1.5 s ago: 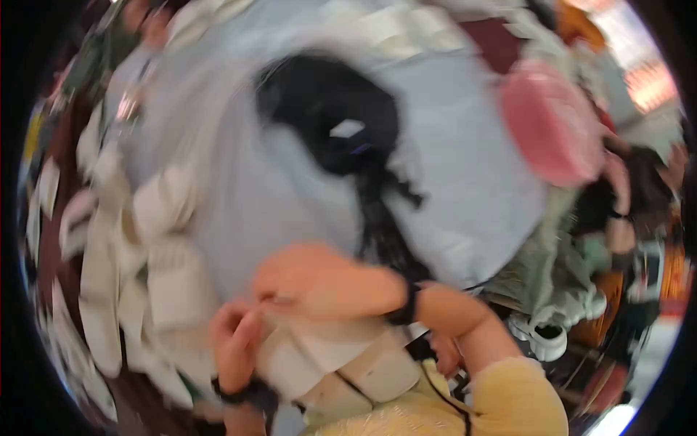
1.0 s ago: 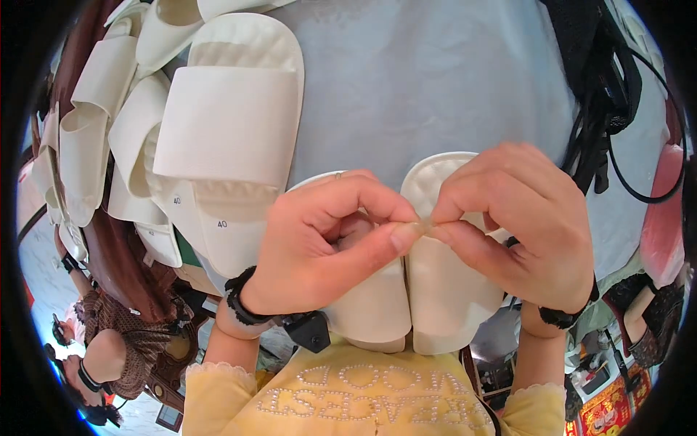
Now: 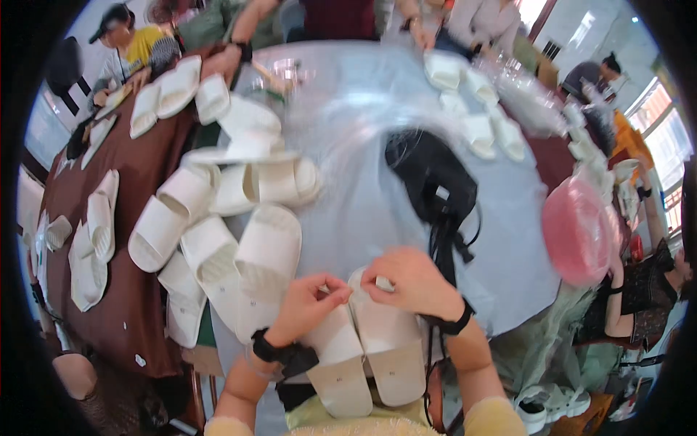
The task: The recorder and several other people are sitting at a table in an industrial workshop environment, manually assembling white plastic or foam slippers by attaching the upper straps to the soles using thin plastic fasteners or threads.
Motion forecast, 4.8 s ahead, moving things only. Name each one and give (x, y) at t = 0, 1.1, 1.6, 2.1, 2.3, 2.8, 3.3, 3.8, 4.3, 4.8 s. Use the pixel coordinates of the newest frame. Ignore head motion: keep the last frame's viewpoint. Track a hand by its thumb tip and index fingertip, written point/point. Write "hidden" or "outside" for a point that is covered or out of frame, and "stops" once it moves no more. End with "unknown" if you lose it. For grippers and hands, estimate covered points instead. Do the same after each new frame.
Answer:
white slipper, left foot: (335, 349) (335, 356) (595, 197) hidden hidden hidden hidden hidden hidden hidden
white slipper, right foot: (389, 336) (392, 319) (626, 199) hidden hidden hidden hidden hidden hidden hidden
white size 40 slipper, right foot: (267, 267) (267, 267) (262, 277) (311, 302) (346, 308) (344, 312) (370, 328) (366, 338) (375, 338) (375, 338)
white size 40 slipper, left foot: (217, 270) (217, 270) (217, 270) (217, 270) (217, 270) (229, 270) (307, 325) (304, 336) (311, 336) (311, 336)
left hand: (346, 295)/(346, 292) (286, 335)/(252, 308) (290, 330)/(241, 298) (330, 374)/(312, 343) (314, 378)/(313, 359) (281, 308)/(226, 272) (345, 396)/(303, 352) (327, 376)/(285, 330) (300, 373)/(269, 342) (281, 362)/(272, 345)
right hand: (369, 290)/(371, 285) (370, 355)/(385, 347) (614, 193)/(616, 198) (424, 380)/(403, 367) (406, 369)/(394, 342) (373, 313)/(350, 275) (397, 331)/(385, 290) (399, 343)/(396, 306) (334, 215)/(330, 206) (335, 212)/(331, 208)

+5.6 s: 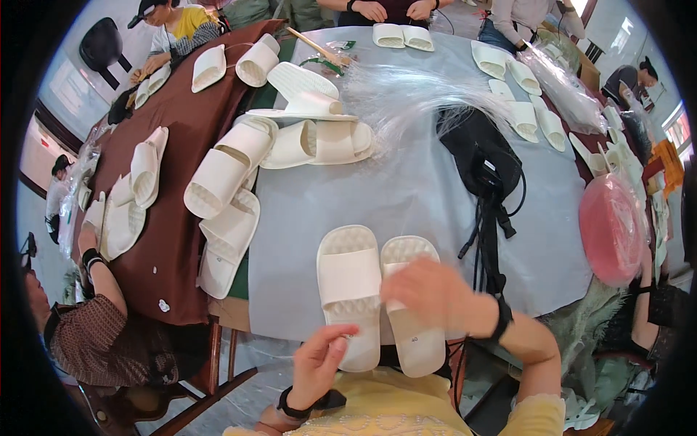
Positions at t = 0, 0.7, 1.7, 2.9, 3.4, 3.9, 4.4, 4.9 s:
thin clear plastic fastener: (368, 316) (389, 358) (407, 367) (406, 301) (368, 314) (357, 296) (370, 259) (384, 218)
left hand: (340, 339)/(348, 326) (253, 318)/(270, 306) (406, 373)/(409, 365) (416, 297)/(417, 296) (342, 324)/(357, 324) (348, 295)/(352, 295) (362, 302)/(363, 294) (376, 228)/(381, 227)
right hand: (397, 304)/(387, 295) (521, 335)/(519, 334) (418, 363)/(416, 350) (414, 278)/(414, 269) (451, 212)/(442, 213) (357, 233)/(359, 228) (354, 264)/(354, 259) (392, 211)/(389, 203)

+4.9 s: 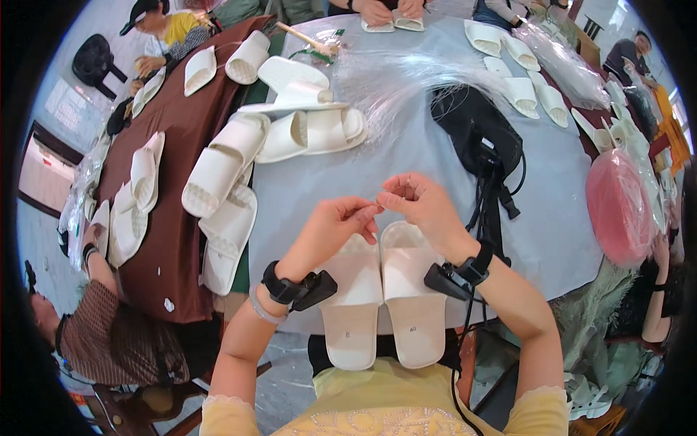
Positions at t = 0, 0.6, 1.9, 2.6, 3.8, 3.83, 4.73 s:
thin clear plastic fastener: (379, 205) (390, 228) (399, 207) (396, 222) (393, 219) stops
left hand: (371, 216)/(377, 214) (380, 232)/(386, 231) (377, 203)/(390, 209) (382, 221)/(392, 226) stops
right hand: (386, 197)/(384, 189) (437, 178)/(408, 187) (413, 197)/(404, 195) (409, 201)/(399, 201) (401, 217)/(391, 212) stops

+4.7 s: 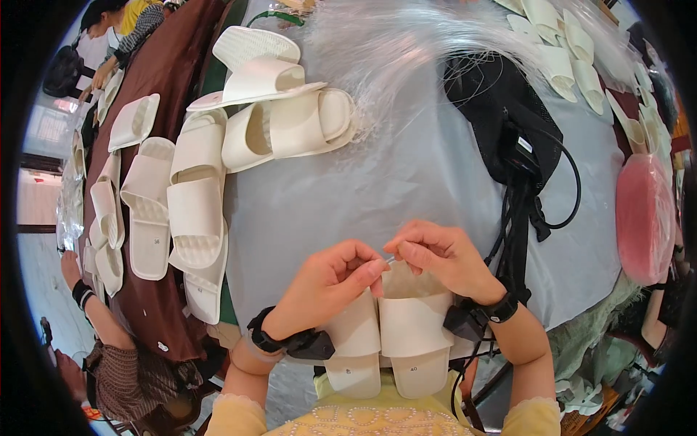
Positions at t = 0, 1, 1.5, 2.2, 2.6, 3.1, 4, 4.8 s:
left hand: (381, 266)/(384, 267) (380, 273)/(381, 274) (384, 274)/(386, 274) (374, 281)/(376, 276) (373, 285)/(374, 276) (369, 283)/(373, 274) stops
right hand: (405, 250)/(392, 249) (403, 266)/(399, 264) (405, 269)/(404, 263) (401, 272)/(396, 267) (399, 274)/(396, 266) (400, 271)/(399, 264) (404, 266)/(401, 261) (407, 269)/(406, 261)

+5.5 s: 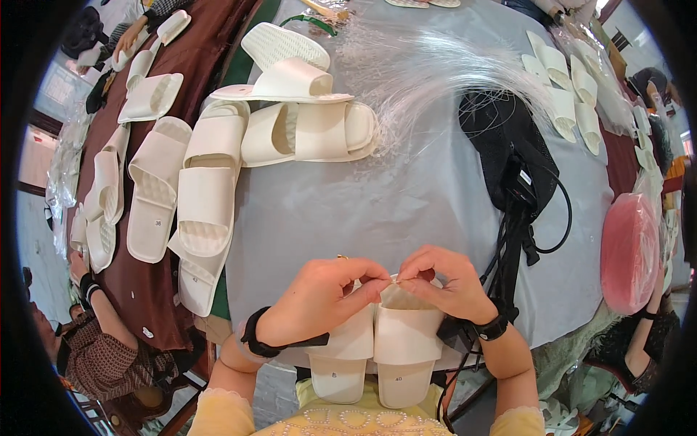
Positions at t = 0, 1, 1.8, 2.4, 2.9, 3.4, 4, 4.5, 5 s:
left hand: (378, 286)/(384, 280) (381, 277)/(380, 274) (359, 263)/(358, 265) (354, 271)/(347, 267) (383, 277)/(379, 276) (373, 278)/(372, 279) (373, 280)/(373, 277) (372, 282)/(373, 282) (378, 282)/(381, 280)
right hand: (405, 285)/(406, 277) (397, 278)/(396, 267) (374, 268)/(380, 262) (368, 270)/(368, 268) (404, 275)/(403, 266) (396, 281)/(397, 273) (394, 281)/(394, 273) (397, 282)/(396, 274) (407, 282)/(407, 273)

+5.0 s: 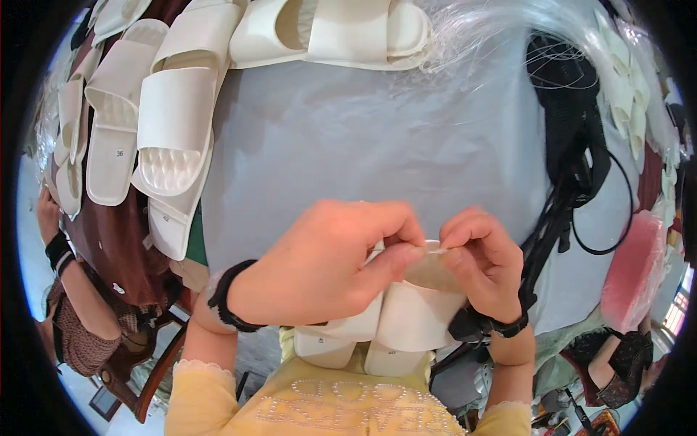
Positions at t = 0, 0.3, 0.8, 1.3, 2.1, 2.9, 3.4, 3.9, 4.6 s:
white size 40 slipper, right foot: (416, 313) (416, 313) (416, 313) (422, 306) (547, 302) hidden hidden hidden hidden
white size 40 slipper, left foot: (343, 322) (343, 322) (343, 322) (339, 321) (485, 316) hidden hidden hidden hidden
nested pair of white slippers: (330, 33) (330, 33) (330, 33) (330, 33) (330, 33) (319, 25) (270, 142) (355, 300) (320, 353)
left hand: (405, 256)/(410, 253) (401, 258)/(404, 249) (194, 273)/(138, 179) (315, 328)/(295, 292) (279, 274)/(263, 249) (300, 276)/(287, 254) (283, 278)/(265, 255) (275, 312)/(276, 284) (256, 311)/(325, 297)
right hand: (439, 257)/(441, 245) (440, 245)/(439, 235) (569, 257)/(568, 234) (385, 357)/(404, 336) (506, 332)/(503, 328) (317, 90)/(318, 49) (248, 216)/(301, 186) (358, 355)/(362, 333) (373, 394)/(358, 381)

